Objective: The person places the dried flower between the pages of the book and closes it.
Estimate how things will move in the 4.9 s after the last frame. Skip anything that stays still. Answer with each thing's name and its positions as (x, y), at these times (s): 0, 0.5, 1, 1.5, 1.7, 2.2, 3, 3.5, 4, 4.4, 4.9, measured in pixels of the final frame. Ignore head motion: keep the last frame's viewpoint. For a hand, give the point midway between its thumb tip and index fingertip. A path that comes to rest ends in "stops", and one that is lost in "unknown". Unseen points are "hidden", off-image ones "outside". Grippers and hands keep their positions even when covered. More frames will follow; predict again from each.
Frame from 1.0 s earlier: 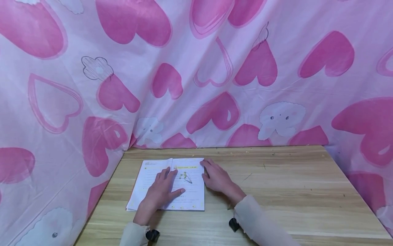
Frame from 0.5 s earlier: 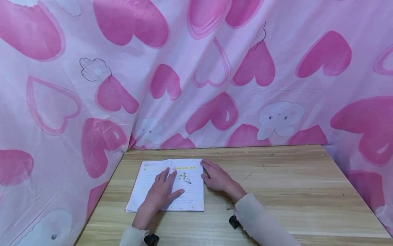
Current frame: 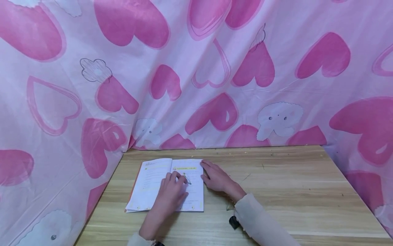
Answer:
left hand: (187, 190) (201, 200) (201, 196) (194, 191) (192, 188) (177, 185) (152, 177) (143, 186) (146, 185) (173, 177) (176, 180)

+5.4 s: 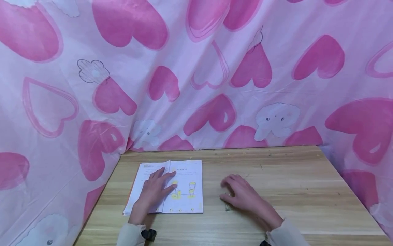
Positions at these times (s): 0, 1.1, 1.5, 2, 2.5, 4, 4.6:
yellow dried flower sprig: (228, 206) (219, 189) (220, 191) (218, 188) (202, 182) (185, 182) (185, 182)
left hand: (175, 180) (175, 180) (175, 180) (175, 181) (176, 180) (173, 178) (148, 180)
right hand: (222, 193) (226, 194) (229, 195) (228, 192) (211, 186) (200, 174) unknown

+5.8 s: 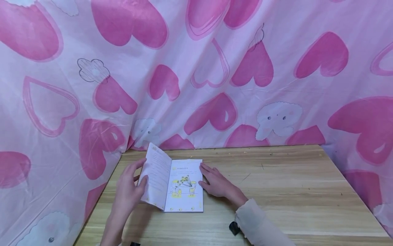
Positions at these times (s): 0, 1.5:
book with orange cover: (171, 183) (184, 185)
left hand: (145, 170) (201, 185)

